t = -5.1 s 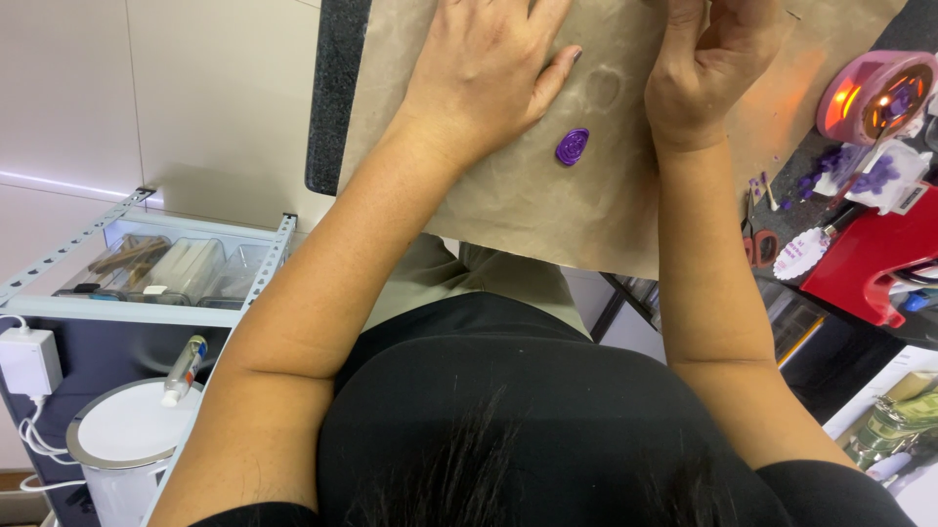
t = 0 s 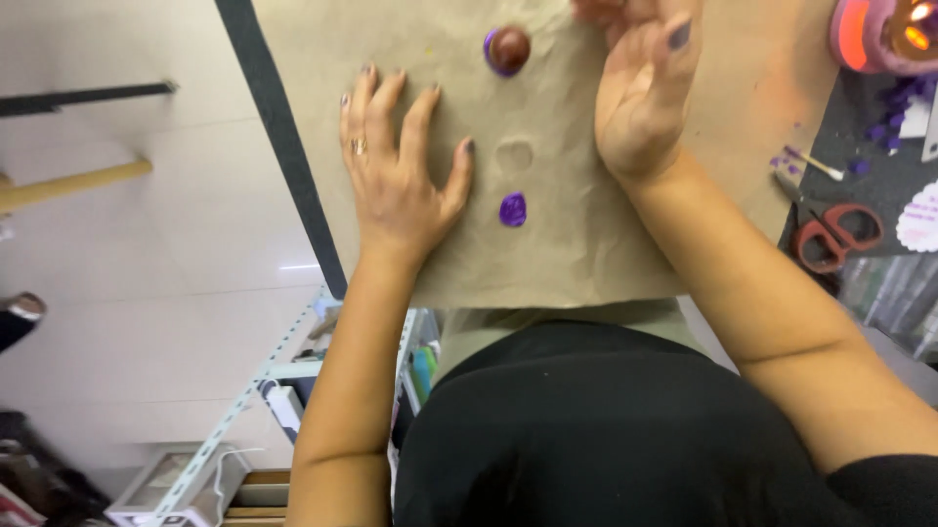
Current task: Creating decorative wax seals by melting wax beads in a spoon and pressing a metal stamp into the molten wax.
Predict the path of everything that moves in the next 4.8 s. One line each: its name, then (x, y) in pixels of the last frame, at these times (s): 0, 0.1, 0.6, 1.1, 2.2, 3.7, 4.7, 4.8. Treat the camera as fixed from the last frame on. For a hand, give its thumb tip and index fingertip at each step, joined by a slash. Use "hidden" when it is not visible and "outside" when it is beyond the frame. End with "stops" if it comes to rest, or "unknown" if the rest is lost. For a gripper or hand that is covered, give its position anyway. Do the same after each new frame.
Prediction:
small purple wax seal: (513, 209) (513, 209) (513, 209) (513, 209) (513, 209) (501, 214) (530, 172) (547, 135)
left hand: (462, 135)/(434, 94) (462, 136)/(434, 92) (468, 140)/(436, 96) (462, 142)/(435, 101) (418, 147)/(381, 101) (478, 282)/(493, 214) (495, 292)/(513, 230) (497, 294)/(510, 228)
right hand: (685, 23)/outside (688, 18)/outside outside (604, 19)/outside (593, 113)/(581, 108) (498, 212)/(502, 196) (544, 160)/(544, 169) (561, 128)/(543, 135)

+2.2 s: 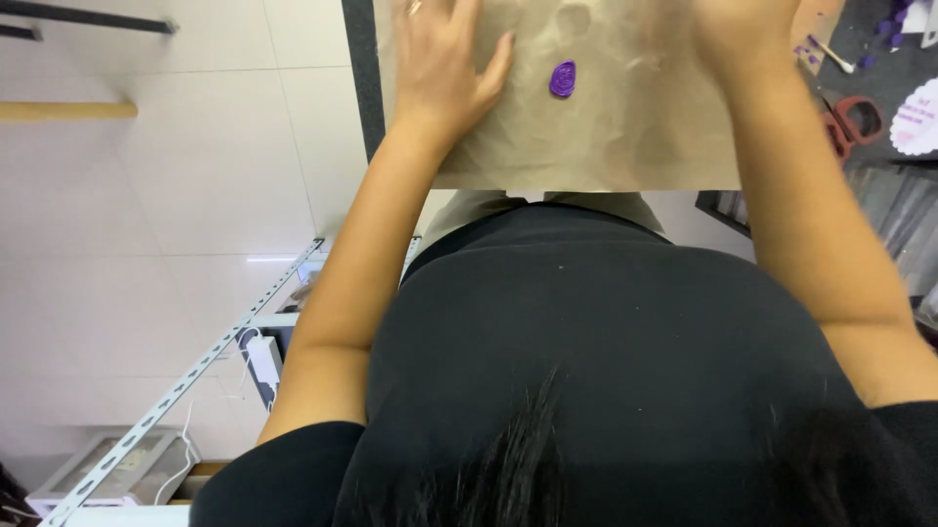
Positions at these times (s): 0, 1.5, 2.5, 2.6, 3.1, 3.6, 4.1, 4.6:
small purple wax seal: (563, 79) (573, 105) (608, 65) (625, 32) (657, 84) (705, 125) (742, 84) (755, 68)
red-handled scissors: (843, 117) (843, 117) (843, 117) (843, 117) (843, 117) (843, 117) (854, 132) (797, 140)
left hand: (507, 33)/outside (528, 197)/(563, 112) (546, 204)/(579, 130) (548, 206)/(577, 129) (655, 94)/(657, 97) (698, 126)/(705, 107) (734, 87)/(730, 75) (748, 70)/(737, 58)
right hand: (673, 12)/(664, 5) (573, 103)/(578, 88) (624, 53)/(621, 65) (642, 25)/(621, 36) (680, 84)/(665, 88) (750, 136)/(743, 130) (872, 161)/(880, 132) (819, 151)/(794, 130)

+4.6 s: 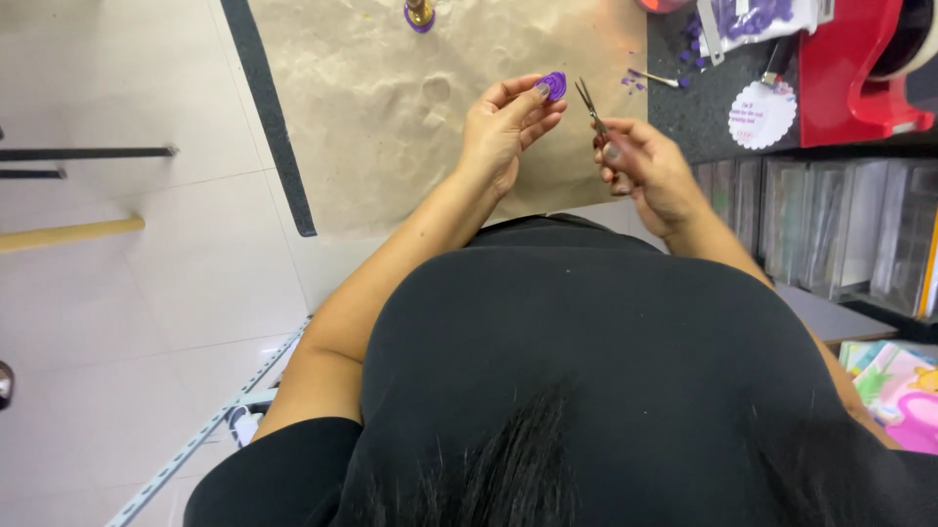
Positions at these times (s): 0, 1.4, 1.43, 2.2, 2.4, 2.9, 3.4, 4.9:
red-handled scissors: (605, 135) (591, 141) (591, 141) (594, 137) (594, 135) (581, 142) (584, 145) (599, 141)
right hand: (611, 137)/(600, 127) (586, 137)/(583, 137) (585, 141)/(582, 137) (587, 131)/(586, 140) (593, 137)/(587, 140) (576, 145)/(575, 141) (578, 150)/(579, 151) (594, 145)/(591, 147)

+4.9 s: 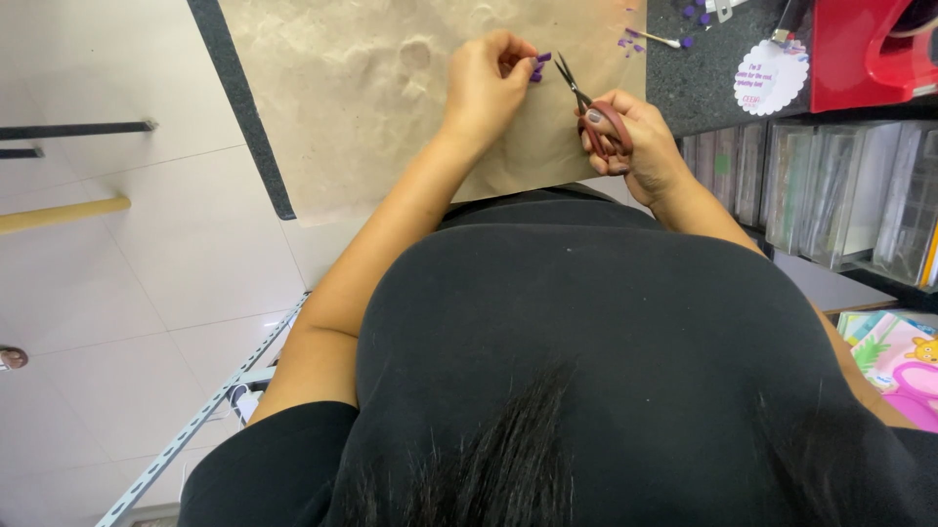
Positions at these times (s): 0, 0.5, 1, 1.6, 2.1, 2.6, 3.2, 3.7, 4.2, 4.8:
small purple wax seal: (539, 64) (538, 64) (533, 71) (541, 70) (544, 73) (548, 77) (560, 69) (569, 63) (561, 62) (561, 62)
red-handled scissors: (594, 113) (574, 124) (593, 119) (591, 118) (579, 124) (586, 126) (624, 97) (647, 90) stops
left hand: (527, 62)/(536, 61) (533, 71)/(529, 68) (507, 69)/(545, 58) (524, 48)/(537, 46) (534, 67)/(522, 47) (541, 70)/(541, 74) (559, 75)/(562, 66) (562, 70)/(575, 54) (531, 80)/(523, 83) (373, 26)/(347, 8)
right hand: (588, 117)/(584, 119) (565, 126)/(568, 126) (588, 121)/(590, 124) (589, 120)/(584, 123) (571, 118)/(568, 120) (578, 126)/(581, 130) (624, 111)/(628, 85) (656, 106)/(665, 92) (657, 104)/(662, 95) (563, 126)/(571, 124)

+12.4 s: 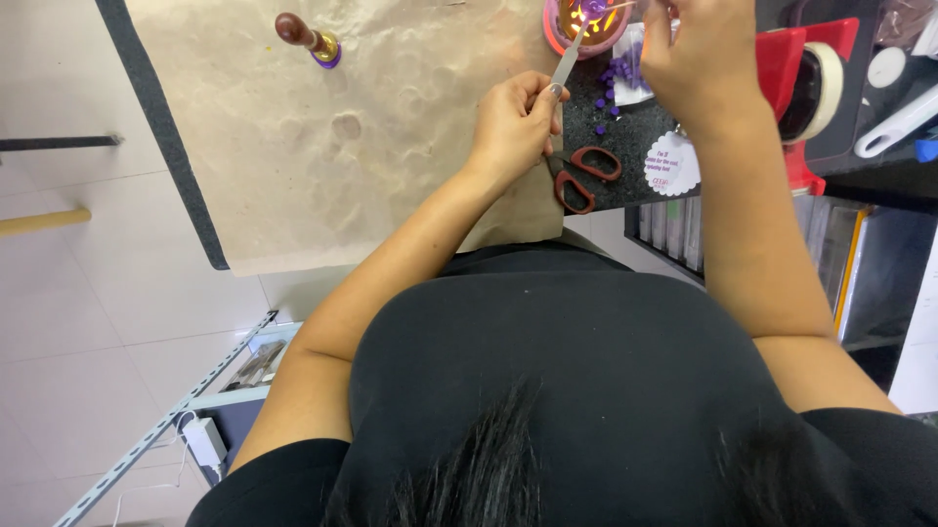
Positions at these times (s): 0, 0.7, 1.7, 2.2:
right hand: (661, 4)/(665, 11) (655, 8)/outside (651, 5)/(645, 9) (647, 13)/(638, 8)

